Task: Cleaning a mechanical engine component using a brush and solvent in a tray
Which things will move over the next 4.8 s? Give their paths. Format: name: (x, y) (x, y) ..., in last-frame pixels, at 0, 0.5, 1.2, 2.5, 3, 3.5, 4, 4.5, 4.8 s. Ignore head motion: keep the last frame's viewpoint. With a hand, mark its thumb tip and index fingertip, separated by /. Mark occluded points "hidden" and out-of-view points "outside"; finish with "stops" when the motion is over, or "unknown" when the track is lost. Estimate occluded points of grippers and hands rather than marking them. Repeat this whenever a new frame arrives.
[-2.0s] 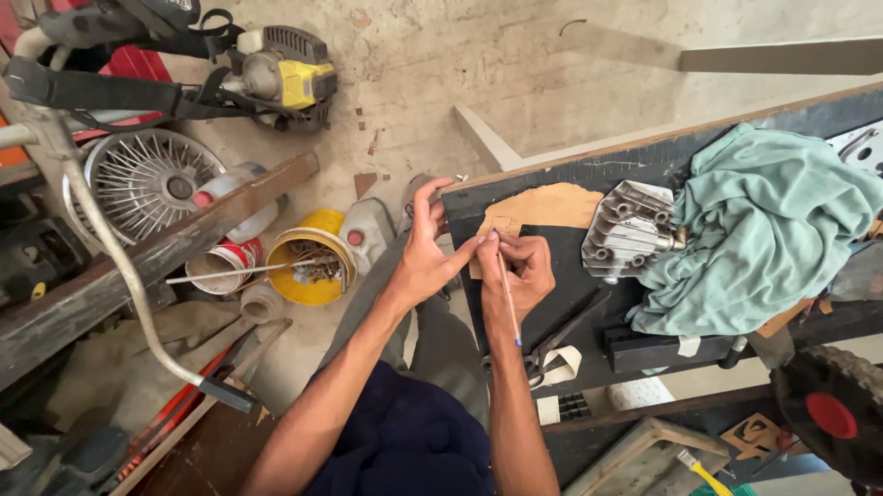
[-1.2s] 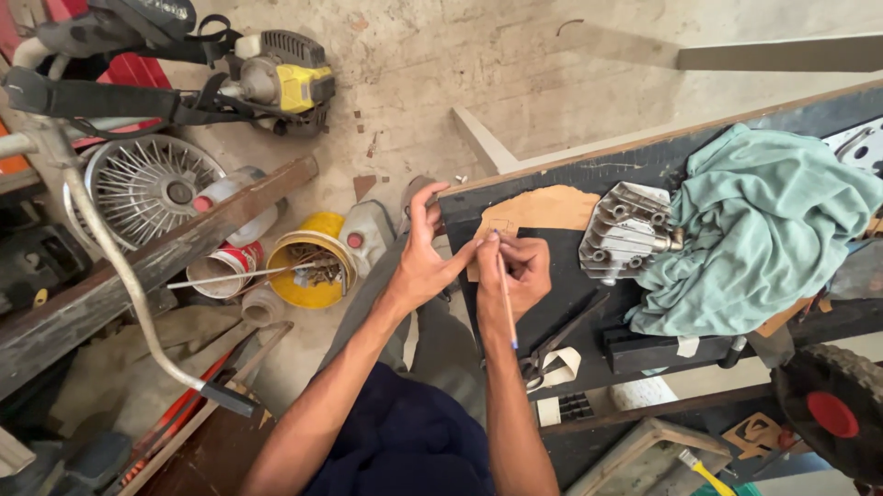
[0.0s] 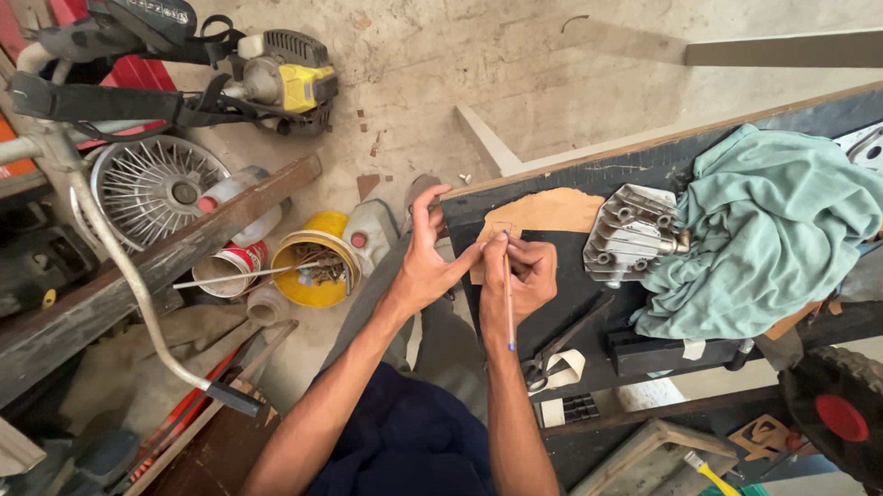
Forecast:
ballpoint pen with blue end: (508, 298) (503, 297) (508, 293) (514, 293) (518, 297) (590, 301) (549, 295) stops
left hand: (482, 247)/(448, 186) (484, 246)/(450, 185) (484, 247)/(449, 183) (485, 247)/(448, 184) (486, 247)/(448, 185) (492, 253)/(450, 187) (449, 251)/(425, 221) (490, 284)/(472, 253) (602, 329)/(606, 246)
right hand: (502, 235)/(508, 260) (490, 235)/(497, 262) (494, 232)/(502, 253) (503, 231)/(510, 256) (506, 235)/(513, 259) (561, 287)/(591, 282) (553, 340)/(573, 330) (612, 402)/(611, 392) (576, 423)/(571, 412)

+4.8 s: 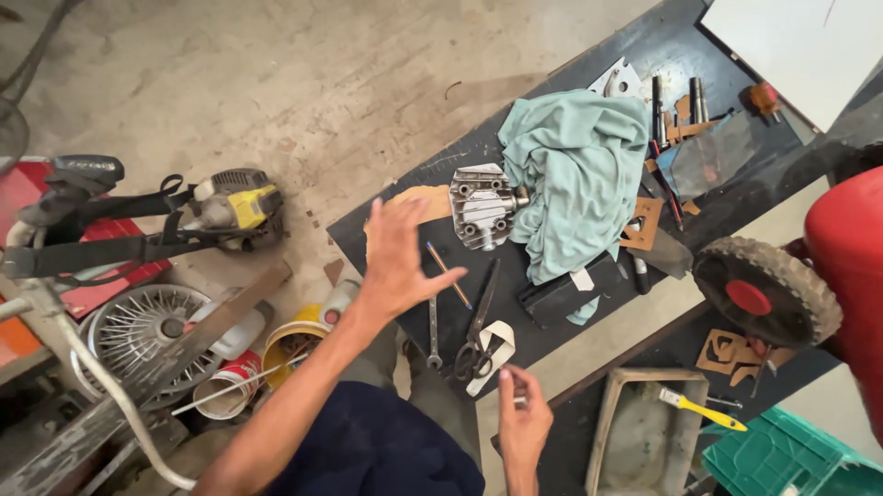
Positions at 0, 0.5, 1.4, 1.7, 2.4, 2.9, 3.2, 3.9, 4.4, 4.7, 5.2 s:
finned metal cylinder head: (483, 207) (484, 206) (485, 327) (529, 396) outside outside outside outside outside outside outside
left hand: (465, 271)/(426, 202) (497, 254)/(496, 167) (503, 374)/(480, 295) (546, 459)/(537, 378) outside outside outside outside outside outside outside
right hand: (506, 374)/(504, 369) (506, 396)/(501, 391) (499, 387)/(494, 382) (540, 434)/(533, 422) outside outside outside outside outside outside outside

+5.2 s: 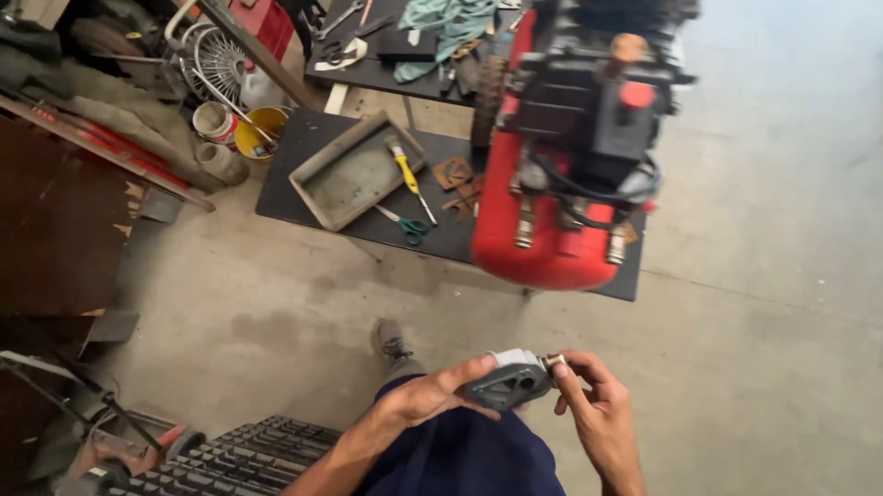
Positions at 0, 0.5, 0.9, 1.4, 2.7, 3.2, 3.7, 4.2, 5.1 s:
finned metal cylinder head: (506, 382) (317, 270) (336, 193) (348, 169) (345, 151) (346, 156) (342, 151) (337, 150) (346, 156)
yellow-handled paintbrush: (403, 165) (403, 165) (403, 165) (403, 165) (394, 131) (381, 131) (352, 143) (362, 139) (360, 142)
rectangular metal tray: (357, 171) (357, 171) (357, 171) (357, 171) (353, 149) (360, 156) stops
left hand: (489, 361)/(521, 366) (302, 239)/(317, 235) (305, 187)/(311, 183) (338, 180)/(329, 178) (310, 163)/(311, 139) (339, 183)/(361, 136) (337, 183)/(348, 116) (333, 180)/(344, 112) (342, 187)/(353, 125)
right hand: (557, 368)/(552, 366) (338, 233)/(347, 230) (359, 181)/(362, 177) (360, 149)/(364, 154) (387, 125)/(394, 126) (361, 129)/(368, 127) (329, 138)/(337, 142) (353, 141)/(344, 134) (350, 144)/(342, 135)

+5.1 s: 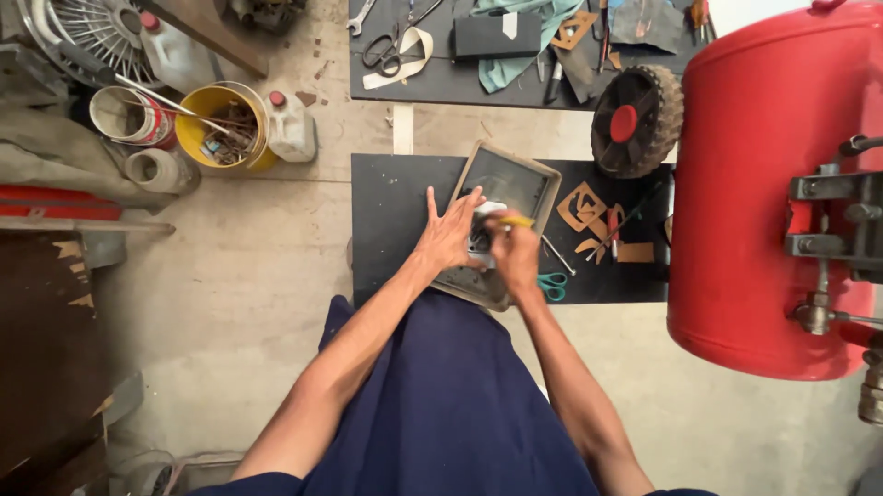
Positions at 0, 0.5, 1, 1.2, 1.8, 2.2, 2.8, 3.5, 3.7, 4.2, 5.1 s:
yellow-handled paintbrush: (508, 220) (497, 220) (505, 218) (494, 225) (494, 228) (528, 204) (523, 215) (540, 229) (526, 241) (519, 170) (517, 208)
left hand: (484, 271)/(479, 189) (471, 249)/(477, 184) (483, 270)/(476, 187) stops
right hand: (498, 226)/(488, 219) (485, 223)/(476, 222) (499, 228)/(486, 224) (485, 232)/(476, 230) (499, 227)/(485, 219) (519, 214)/(509, 205) (507, 220)/(507, 217) (524, 230)/(523, 228) (516, 240)/(515, 238) (503, 169)/(503, 162) (506, 209)/(499, 210)

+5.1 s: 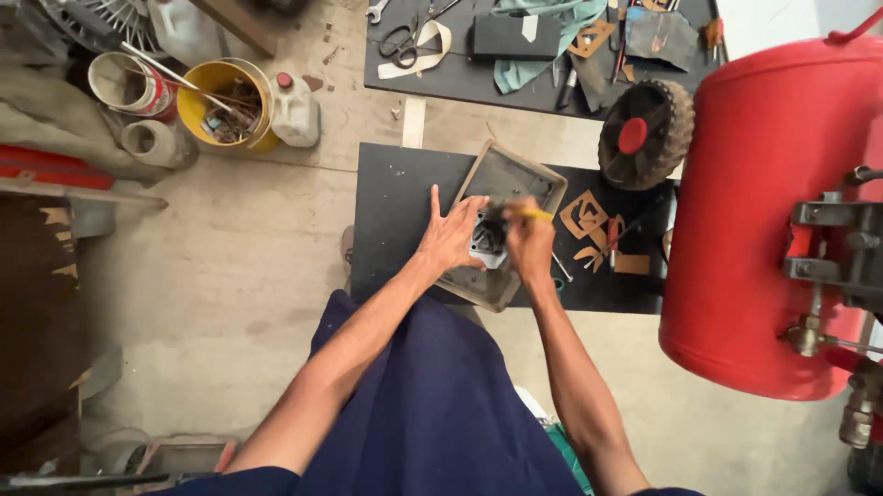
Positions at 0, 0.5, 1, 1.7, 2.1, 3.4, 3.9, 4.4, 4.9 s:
yellow-handled paintbrush: (523, 211) (540, 231) (535, 240) (523, 213) (519, 225) (526, 233) (509, 275) (514, 269) (515, 258)
right hand: (513, 211)/(506, 211) (530, 233)/(525, 228) (524, 244)/(517, 241) (511, 221)/(506, 218) (504, 222)/(505, 218) (503, 234)/(506, 229) (491, 272)/(487, 268) (503, 270)/(487, 263) (505, 258)/(491, 252)

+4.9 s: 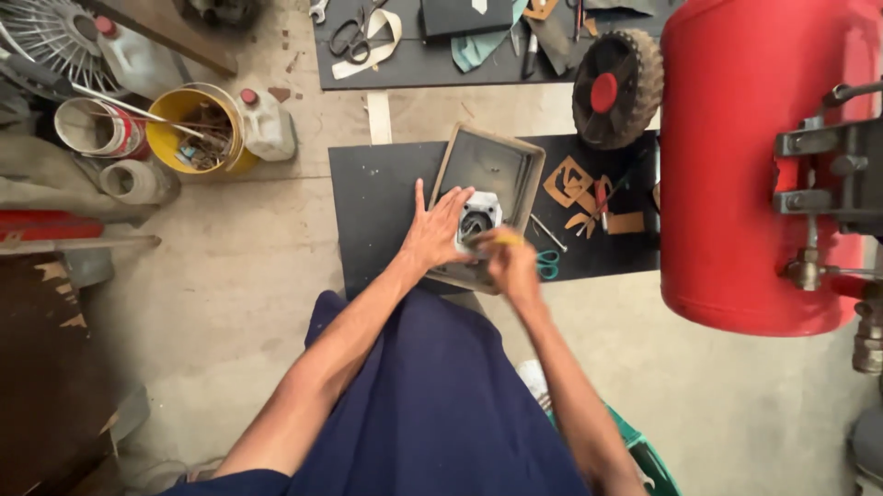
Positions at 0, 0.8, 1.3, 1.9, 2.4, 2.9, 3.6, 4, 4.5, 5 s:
finned metal cylinder head: (477, 225) (484, 216) (493, 167) (511, 170) (498, 169) (491, 171) (484, 170) stops
yellow-handled paintbrush: (499, 240) (568, 242) (581, 253) (574, 256) (568, 258) (559, 167) (543, 148) (533, 148) (539, 164) (537, 162)
left hand: (470, 263)/(473, 189) (492, 247)/(488, 206) (487, 152)/(475, 158) (496, 187)/(497, 158) (498, 207)/(507, 165) (498, 205)/(500, 164) (492, 209)/(494, 166) stops
right hand: (490, 241)/(475, 238) (548, 238)/(548, 230) (565, 244)/(565, 237) (559, 248)/(560, 240) (552, 250)/(554, 242) (547, 160)/(550, 150) (530, 147)/(529, 141) (520, 146)/(520, 142) (522, 165)/(522, 162) (521, 158)/(524, 157)

